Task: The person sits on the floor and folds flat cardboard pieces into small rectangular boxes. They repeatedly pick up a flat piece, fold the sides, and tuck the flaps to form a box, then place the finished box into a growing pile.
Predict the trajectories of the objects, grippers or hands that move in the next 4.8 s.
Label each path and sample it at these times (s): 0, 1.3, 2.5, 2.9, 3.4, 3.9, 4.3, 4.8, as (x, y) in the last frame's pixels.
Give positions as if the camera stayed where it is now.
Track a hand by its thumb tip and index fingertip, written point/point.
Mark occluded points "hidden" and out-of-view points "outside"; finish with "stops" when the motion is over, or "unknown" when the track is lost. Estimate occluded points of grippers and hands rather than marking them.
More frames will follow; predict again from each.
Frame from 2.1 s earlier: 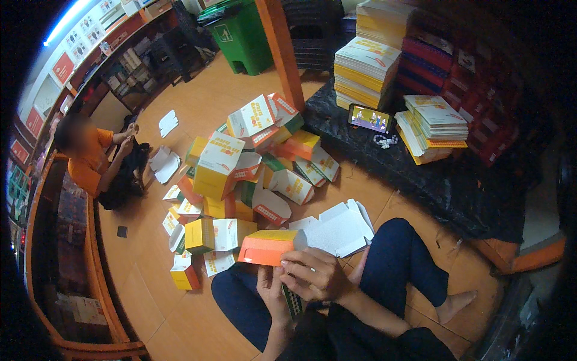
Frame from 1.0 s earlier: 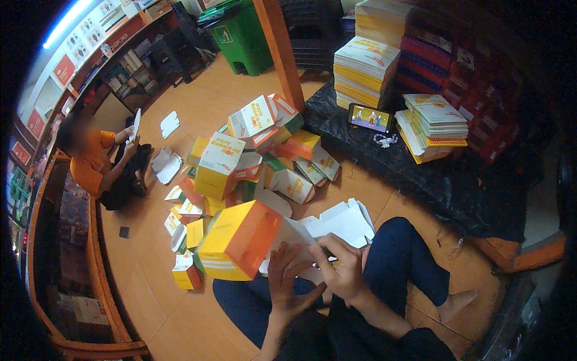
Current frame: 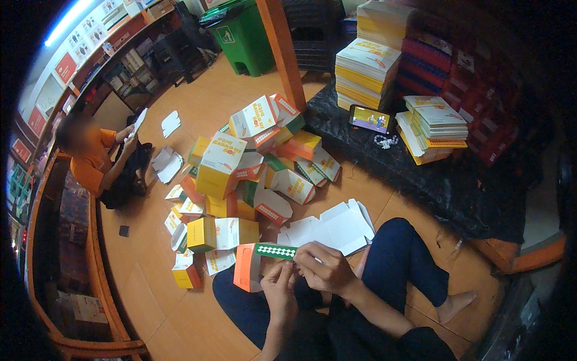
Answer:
printed cardboard food box: (263, 265) (278, 259) (274, 265) (270, 259) (253, 260) (239, 290) (240, 292) (243, 299)
left hand: (288, 264)/(293, 263) (283, 275)/(274, 264) (279, 273)/(278, 271) (279, 275)/(279, 272) (235, 273)/(227, 261) (262, 280)/(235, 277) (287, 287)/(265, 279) (289, 290)/(269, 281)
right hand: (301, 266)/(297, 257) (306, 272)/(298, 261) (287, 275)/(285, 268) (284, 276)/(278, 265) (299, 272)/(295, 257) (290, 287)/(289, 275) (286, 290)/(283, 280) (285, 290)/(281, 283)

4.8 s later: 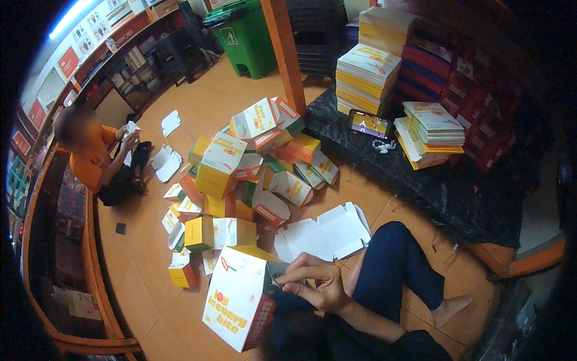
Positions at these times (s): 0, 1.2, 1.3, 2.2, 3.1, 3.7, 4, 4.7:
printed cardboard food box: (240, 298) (262, 278) (262, 276) (271, 277) (286, 247) (298, 267) (304, 282) (302, 260)
left hand: (285, 290)/(266, 280) (279, 274)/(266, 263) (279, 275)/(266, 263) (286, 274)/(283, 261) (291, 287)/(292, 279) (297, 273)/(269, 247) (287, 259)/(291, 254) (294, 262)/(290, 247)
right hand: (283, 289)/(278, 281) (295, 263)/(296, 255) (296, 261)/(298, 255) (299, 267)/(292, 256) (322, 245)/(317, 219) (314, 248)/(311, 241) (309, 256)/(311, 253) (325, 246)/(322, 248)

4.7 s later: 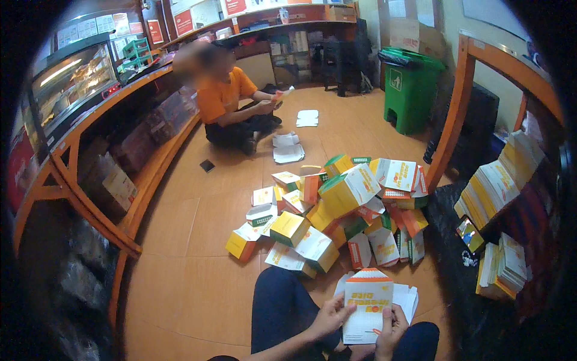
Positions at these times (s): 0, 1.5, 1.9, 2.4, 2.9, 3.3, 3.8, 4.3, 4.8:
printed cardboard food box: (368, 309) (264, 252) stops
printed cardboard food box: (399, 297) (399, 297) (393, 288) (405, 292) (458, 300) (491, 285) (465, 290) (419, 295) (425, 292)
left hand: (356, 305)/(359, 292) (306, 272)/(298, 259) (334, 307)/(338, 304) (335, 307)/(336, 295) (334, 292)/(335, 285) (336, 299)/(336, 294) (353, 306)/(346, 290) (329, 297)/(330, 296) (335, 301)/(337, 297)
right hand: (388, 309)/(382, 309) (355, 304)/(360, 291) (358, 298)/(363, 279) (365, 292)/(365, 286) (359, 293)/(360, 282) (348, 303)/(349, 293) (360, 304)/(368, 287) (346, 309)/(350, 300) (346, 312)/(348, 305)

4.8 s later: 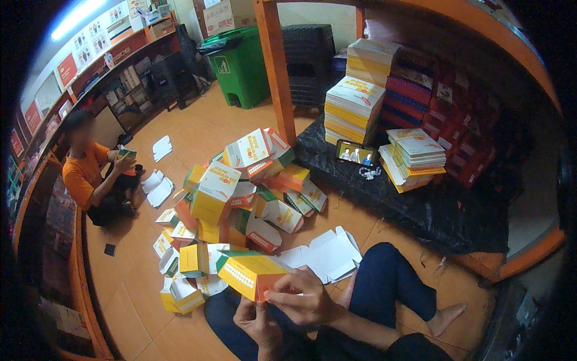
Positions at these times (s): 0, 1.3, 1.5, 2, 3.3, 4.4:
printed cardboard food box: (254, 275) (249, 277) (237, 286) (243, 281) (242, 288) (238, 307)
left hand: (260, 297)/(260, 292) (280, 298)/(271, 295) (261, 295)/(258, 292) (267, 294)/(262, 284) (252, 292)/(236, 282) (265, 302)/(264, 296)
right hand: (274, 301)/(268, 295) (283, 280)/(277, 262) (282, 286)/(272, 271) (277, 291)/(266, 278) (272, 313)/(263, 285) (287, 307)/(272, 295)

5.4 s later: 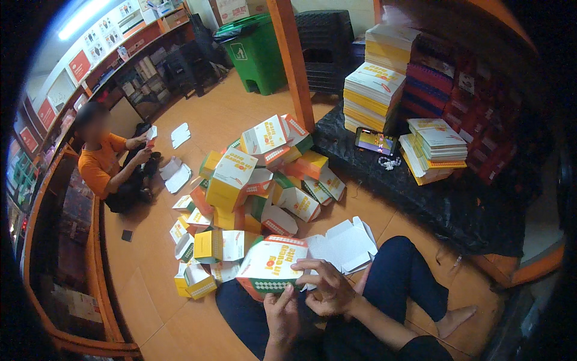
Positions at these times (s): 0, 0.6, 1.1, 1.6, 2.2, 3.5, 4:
printed cardboard food box: (272, 264) (287, 277) (293, 295) (287, 289) (273, 279) (252, 292) (253, 294)
left hand: (287, 288)/(283, 275) (288, 282)/(288, 276) (282, 290)/(277, 287) (291, 292)/(287, 289) (283, 290)/(283, 286) (282, 297)/(275, 289) (279, 295)/(277, 284)
right hand: (308, 290)/(300, 277) (307, 288)/(298, 276) (303, 288)/(303, 283) (297, 291)/(295, 284) (291, 293)/(280, 280) (290, 288)/(289, 279) (289, 290)/(279, 278)

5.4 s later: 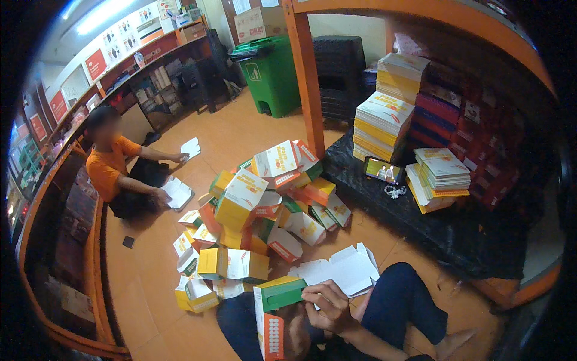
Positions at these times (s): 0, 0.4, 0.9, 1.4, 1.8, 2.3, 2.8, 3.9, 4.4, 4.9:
printed cardboard food box: (279, 309) (284, 296) (320, 300) (306, 299) (293, 309) (317, 290) (308, 294) (212, 268) stops
left hand: (296, 313)/(293, 300) (294, 307)/(293, 297) (305, 328)/(309, 320) (297, 293)/(288, 283) (269, 295)/(266, 291) (308, 310)/(311, 305) (301, 305)/(273, 282) (287, 310)/(290, 306) (290, 310)/(292, 307) (292, 298)/(286, 285)
right hand: (307, 300)/(303, 294) (304, 310)/(299, 301) (325, 282)/(322, 260) (314, 291)/(317, 284) (306, 304)/(306, 296) (332, 293)/(331, 281) (329, 295)/(327, 273) (311, 283)/(306, 266) (310, 278)/(305, 268) (311, 278)/(302, 269)

